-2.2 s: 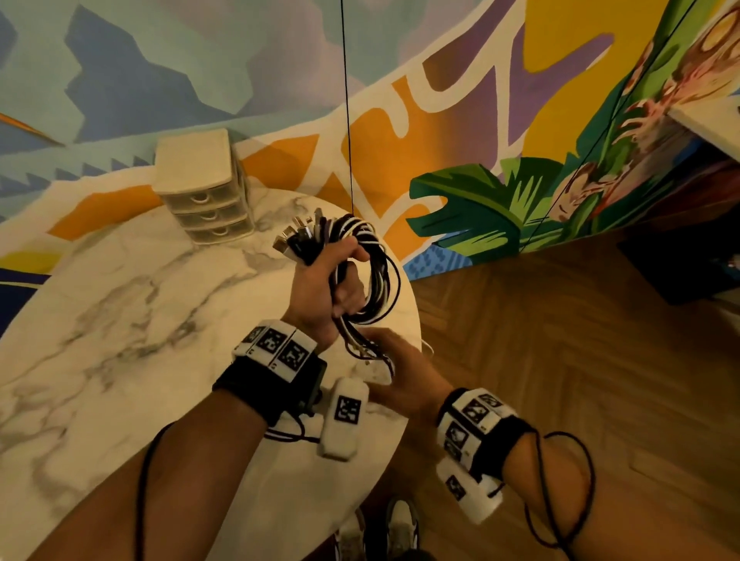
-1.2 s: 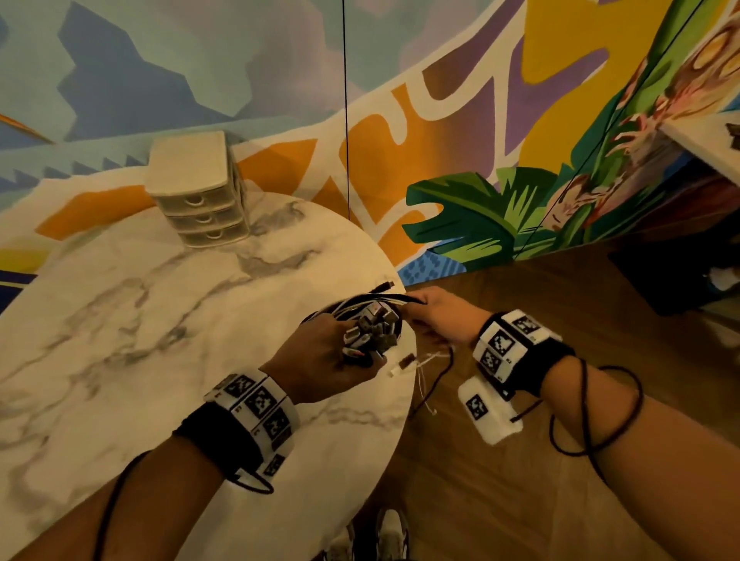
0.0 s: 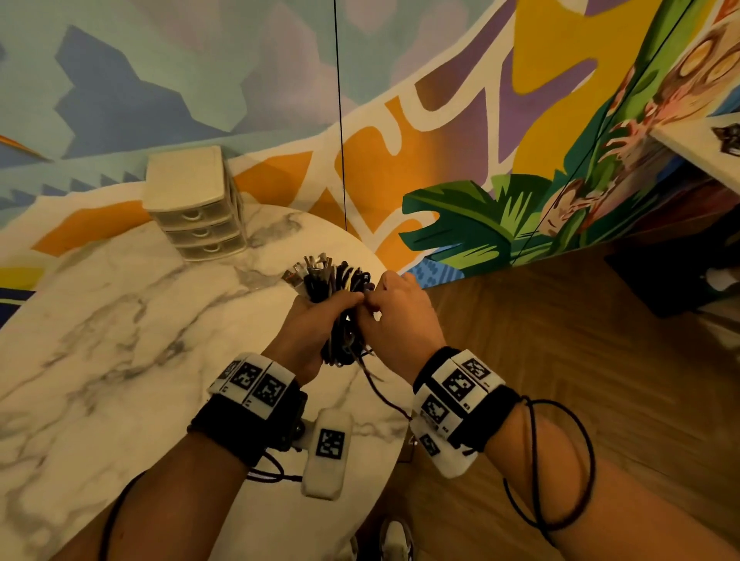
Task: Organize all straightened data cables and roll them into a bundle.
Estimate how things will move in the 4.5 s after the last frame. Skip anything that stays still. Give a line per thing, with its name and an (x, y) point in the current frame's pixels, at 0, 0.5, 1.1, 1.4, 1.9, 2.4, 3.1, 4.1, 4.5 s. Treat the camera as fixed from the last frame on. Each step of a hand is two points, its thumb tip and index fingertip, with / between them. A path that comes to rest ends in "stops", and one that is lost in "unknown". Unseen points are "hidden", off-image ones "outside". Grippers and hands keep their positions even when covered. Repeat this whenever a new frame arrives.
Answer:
black and white data cable bundle: (341, 303) (344, 310) (340, 315) (322, 293) (343, 345) (327, 310) (321, 300) (326, 339) (302, 328)
left hand: (357, 291)/(364, 281) (350, 301)/(355, 306) (339, 315)/(340, 304) (321, 295)/(320, 292) (348, 361)/(354, 337) (334, 330)/(338, 295) (337, 295)/(333, 311) (326, 372)/(344, 334) (317, 370)/(316, 328)
right hand: (358, 298)/(362, 308) (357, 291)/(355, 288) (362, 290)/(358, 287) (335, 385)/(330, 370) (375, 363)/(388, 366) (357, 278)/(377, 321) (317, 351)/(313, 382) (362, 315)/(385, 342) (351, 306)/(373, 333)

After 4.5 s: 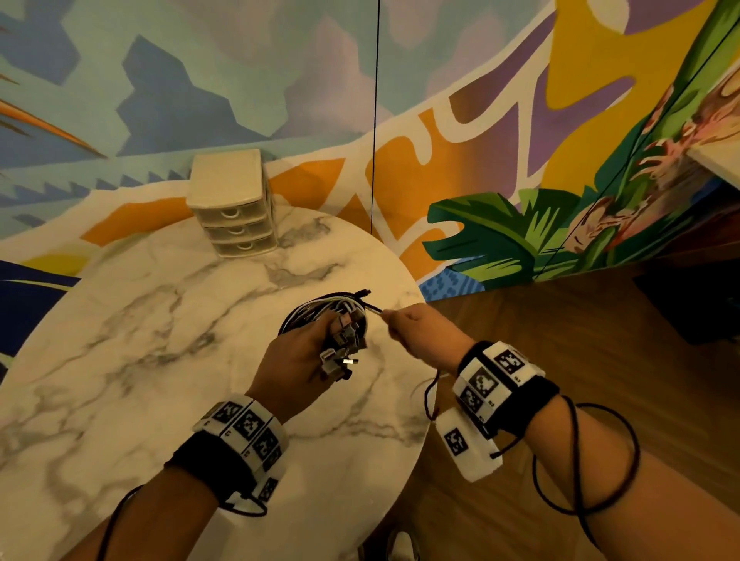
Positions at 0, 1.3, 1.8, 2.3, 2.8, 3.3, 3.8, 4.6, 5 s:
black and white data cable bundle: (335, 324) (358, 340) (344, 305) (342, 311) (344, 316) (354, 316) (359, 319) (338, 304) (335, 301)
left hand: (348, 365)/(349, 325) (344, 352)/(342, 347) (362, 327)/(373, 302) (350, 319)/(359, 300) (338, 315)/(342, 299) (346, 296)/(354, 296) (353, 321)/(351, 295) (330, 316)/(335, 293) (332, 312)/(334, 298)
right hand: (383, 306)/(403, 334) (379, 398)/(373, 411) (396, 322)/(406, 345) (365, 309)/(354, 337) (360, 295)/(396, 301) (361, 297)/(361, 291) (367, 303)/(373, 294) (412, 309)/(404, 334) (400, 324)/(383, 330)

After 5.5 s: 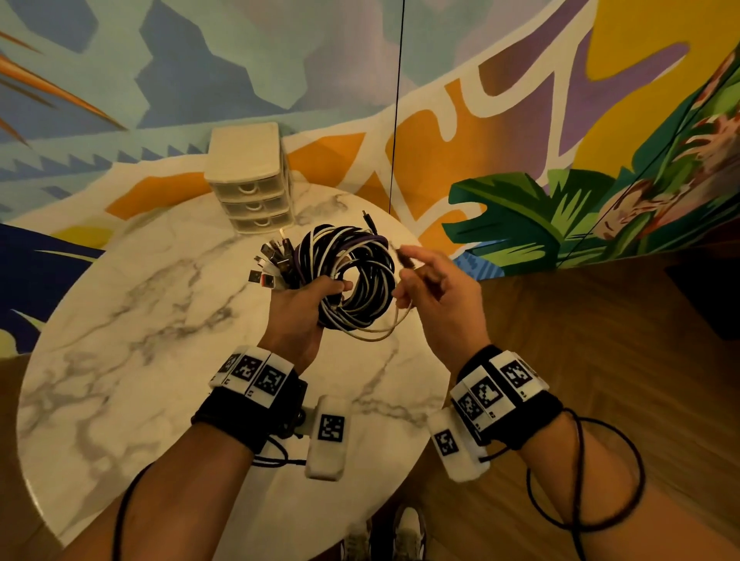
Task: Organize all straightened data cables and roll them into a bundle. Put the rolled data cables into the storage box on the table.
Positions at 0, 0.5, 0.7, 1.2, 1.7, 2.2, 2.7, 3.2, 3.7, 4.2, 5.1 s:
black and white data cable bundle: (342, 275) (337, 278) (341, 277) (350, 276) (349, 269) (356, 271) (361, 279) (370, 274) (330, 281) (195, 250) (205, 238)
left hand: (340, 285)/(339, 261) (340, 291)/(333, 260) (347, 291)/(340, 258) (351, 288)/(347, 260) (351, 281)/(349, 266) (354, 280)/(360, 269) (363, 289)/(373, 275) (366, 283)/(374, 273) (330, 290)/(325, 277) (189, 261)/(182, 251) (199, 240)/(200, 235)
right hand: (407, 273)/(402, 250) (371, 284)/(352, 279) (360, 270)/(364, 256) (370, 272)/(394, 238) (406, 280)/(407, 305) (407, 259)/(420, 279) (392, 256)/(413, 269) (393, 267)/(384, 266) (357, 262)/(354, 265) (264, 259)/(268, 250) (253, 294)/(255, 271)

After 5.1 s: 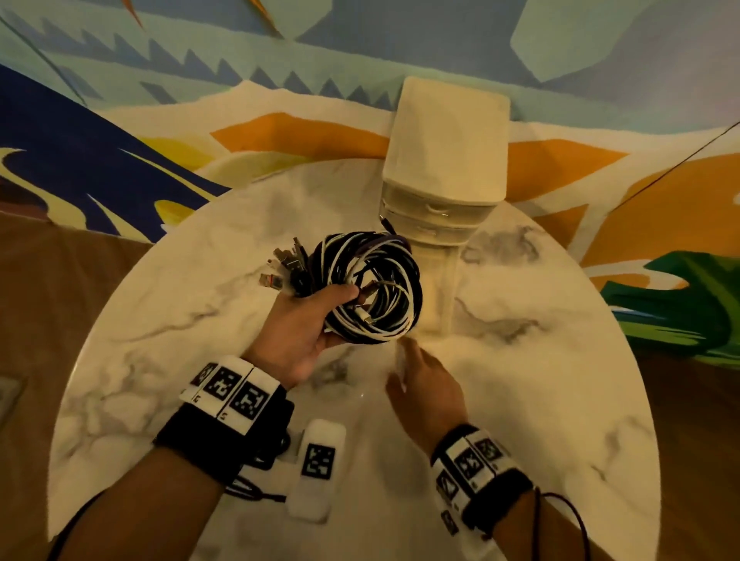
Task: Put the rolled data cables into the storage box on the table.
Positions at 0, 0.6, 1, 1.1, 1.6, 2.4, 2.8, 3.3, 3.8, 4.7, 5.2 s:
black and white data cable bundle: (361, 285) (422, 300) (421, 303) (423, 305) (425, 336) (427, 358) (438, 317) (434, 317) (439, 316) (438, 318) (432, 318)
left hand: (353, 289)/(353, 273) (420, 300)/(412, 289) (420, 306)/(421, 303) (419, 305)/(422, 304) (403, 288)/(390, 284) (428, 293)/(406, 278) (418, 276)/(413, 275) (415, 256)/(421, 283) (409, 285)/(403, 284) (411, 282)/(395, 298) (405, 283)/(403, 280)
right hand: (389, 370)/(398, 329) (460, 323)/(462, 300) (464, 320)/(454, 296) (462, 316)/(458, 295) (373, 269)/(367, 258) (394, 253)/(399, 259) (462, 294)/(475, 266) (443, 318)/(474, 285) (426, 302)/(414, 271) (451, 320)/(484, 297) (472, 309)/(469, 291)

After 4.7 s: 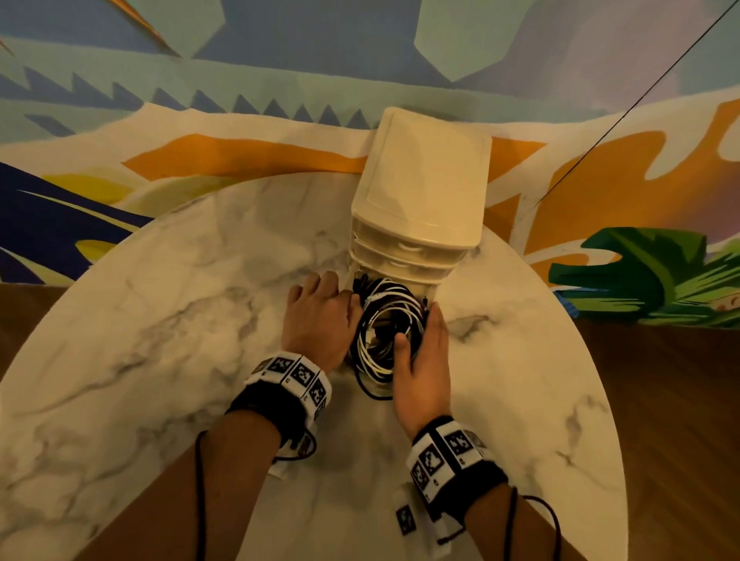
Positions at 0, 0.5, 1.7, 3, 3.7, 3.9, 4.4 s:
black and white data cable bundle: (387, 330) (382, 330) (396, 329) (391, 322) (393, 312) (390, 297) (407, 288)
cream plastic storage box: (420, 197) (420, 197) (420, 197) (420, 197) (409, 186) (408, 174) (421, 171)
translucent plastic drawer: (387, 335) (387, 335) (387, 335) (387, 335) (386, 329) (386, 309) (409, 300)
left hand: (354, 297)/(342, 315) (349, 298)/(346, 295) (401, 317)/(405, 305) (372, 325)/(372, 291) (385, 309)/(370, 266) (383, 303)/(370, 264) (417, 317)/(391, 269)
right hand: (399, 331)/(430, 301) (419, 315)/(415, 297) (426, 330)/(437, 327) (404, 322)/(412, 292) (358, 366)/(398, 302) (366, 349)/(401, 284) (401, 336)/(417, 271)

